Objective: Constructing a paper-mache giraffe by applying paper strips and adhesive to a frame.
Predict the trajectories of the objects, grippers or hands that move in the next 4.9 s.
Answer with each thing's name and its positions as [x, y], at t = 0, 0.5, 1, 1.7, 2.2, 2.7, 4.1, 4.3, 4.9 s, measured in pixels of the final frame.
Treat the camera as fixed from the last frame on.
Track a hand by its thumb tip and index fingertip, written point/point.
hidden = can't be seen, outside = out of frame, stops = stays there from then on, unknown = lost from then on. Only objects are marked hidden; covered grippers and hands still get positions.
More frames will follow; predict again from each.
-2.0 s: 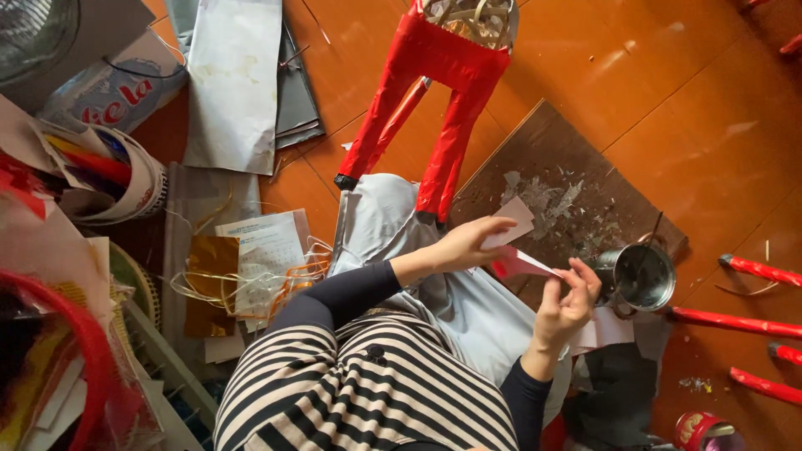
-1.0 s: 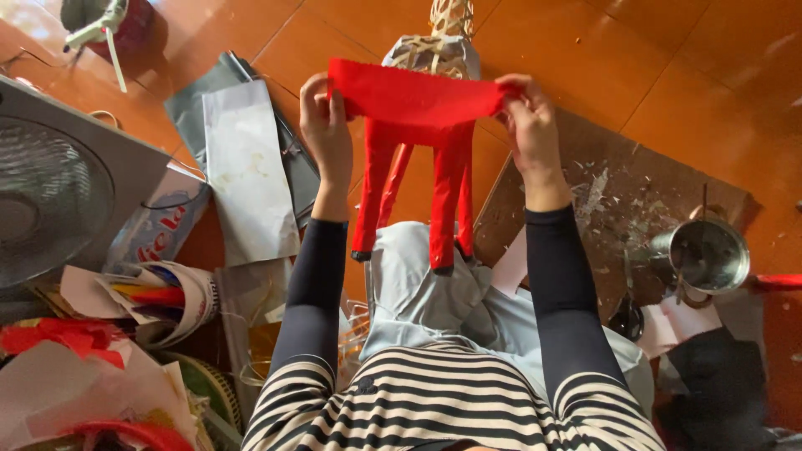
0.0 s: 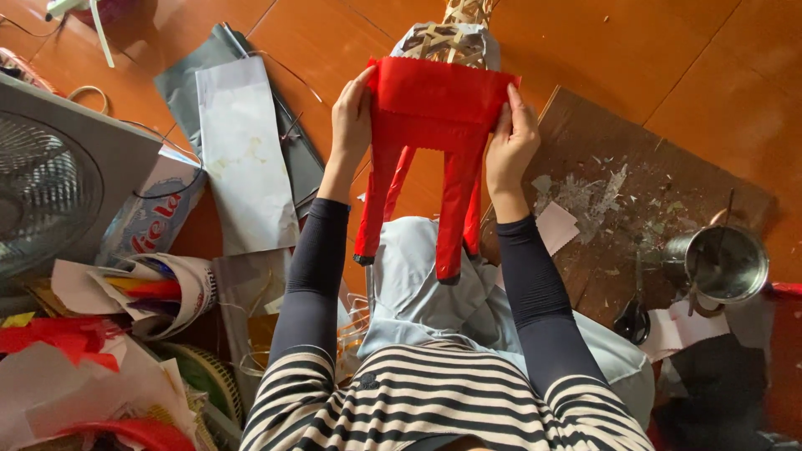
red paper-covered bamboo giraffe frame: [436, 106] [438, 103] [437, 113] [420, 128] stops
red paper strip with pale back: [554, 228] [554, 228] [554, 228] [554, 228] [514, 258] [510, 273] [508, 278] stops
thin glue brush stick: [693, 296] [693, 296] [693, 296] [693, 296] hidden hidden [532, 274] [510, 329] [523, 343]
left hand: [366, 86]/[374, 65] [376, 92]/[383, 72] [374, 113]/[388, 93] [362, 184]/[364, 172] [505, 283]/[497, 266] [482, 280]/[490, 276] [481, 305]/[489, 308] stops
right hand: [509, 103]/[512, 82] [506, 104]/[509, 83] [497, 124]/[497, 95] [491, 242]/[504, 226] [497, 287]/[503, 276] [632, 300]/[641, 295] [530, 318]/[530, 298] [515, 369]/[514, 352] [525, 388]/[524, 371]

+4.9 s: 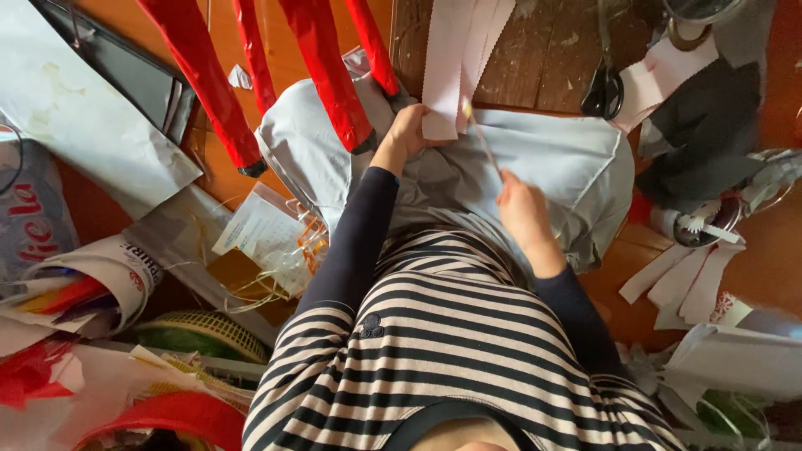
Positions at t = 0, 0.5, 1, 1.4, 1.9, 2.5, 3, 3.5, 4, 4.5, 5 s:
red paper-covered bamboo giraffe frame: [257, 31] [257, 31] [257, 31] [257, 31] [257, 31] [257, 31] [257, 31] outside outside outside outside
red paper strip with pale back: [445, 69] [444, 71] [433, 64] [408, 56] [447, 31] [444, 93] outside outside outside outside outside
thin glue brush stick: [484, 144] [468, 35] [466, 73] outside outside stops
left hand: [429, 109]/[444, 108] [430, 113]/[443, 112] [426, 97]/[441, 92] [409, 76]/[415, 79] [445, 29]/[454, 41] [437, 69]/[437, 56] outside outside outside outside outside
right hand: [504, 185]/[498, 168] [481, 86]/[476, 75] [486, 93]/[482, 81] outside [483, 80]/[485, 58] [463, 76]/[476, 16] outside outside outside outside outside

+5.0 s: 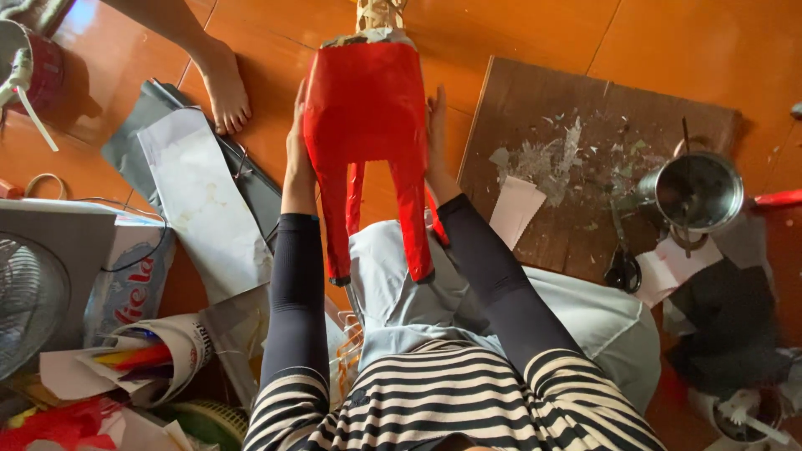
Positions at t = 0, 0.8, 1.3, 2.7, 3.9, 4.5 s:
red paper-covered bamboo giraffe frame: [366, 106] [348, 123] [376, 141] [349, 147] [356, 127] [357, 121]
left hand: [300, 106]/[310, 86] [353, 205]/[337, 177] [349, 201]/[342, 193] [416, 206]/[406, 190] [412, 204]/[405, 183] [418, 206]/[411, 196]
right hand: [413, 144]/[405, 124] [421, 201]/[421, 184] [421, 206]/[420, 190] [412, 180]/[409, 165] [416, 171]/[402, 167] [419, 155]/[411, 162]

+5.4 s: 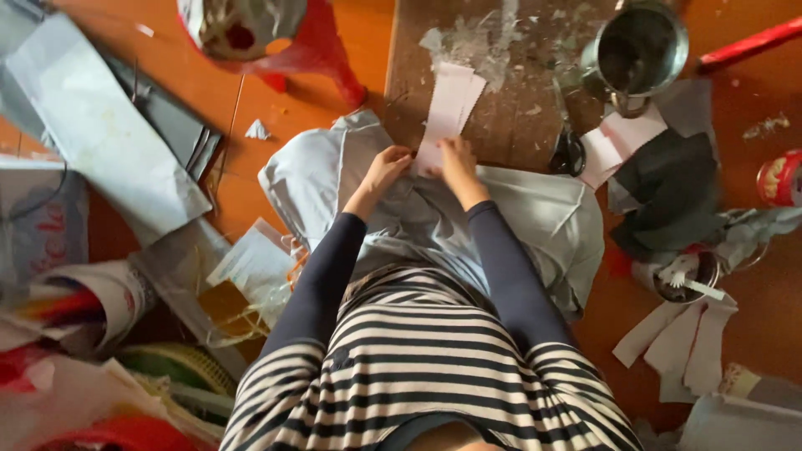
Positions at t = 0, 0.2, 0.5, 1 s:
thin glue brush stick: [623, 100] [623, 100] [623, 100] [679, 59]
left hand: [410, 154]/[413, 150] [406, 157]/[410, 151] [414, 133]/[427, 143] [420, 139]/[431, 135]
right hand: [430, 162]/[438, 140] [441, 158]/[445, 145] [433, 156]/[433, 145] [612, 74]/[619, 76]

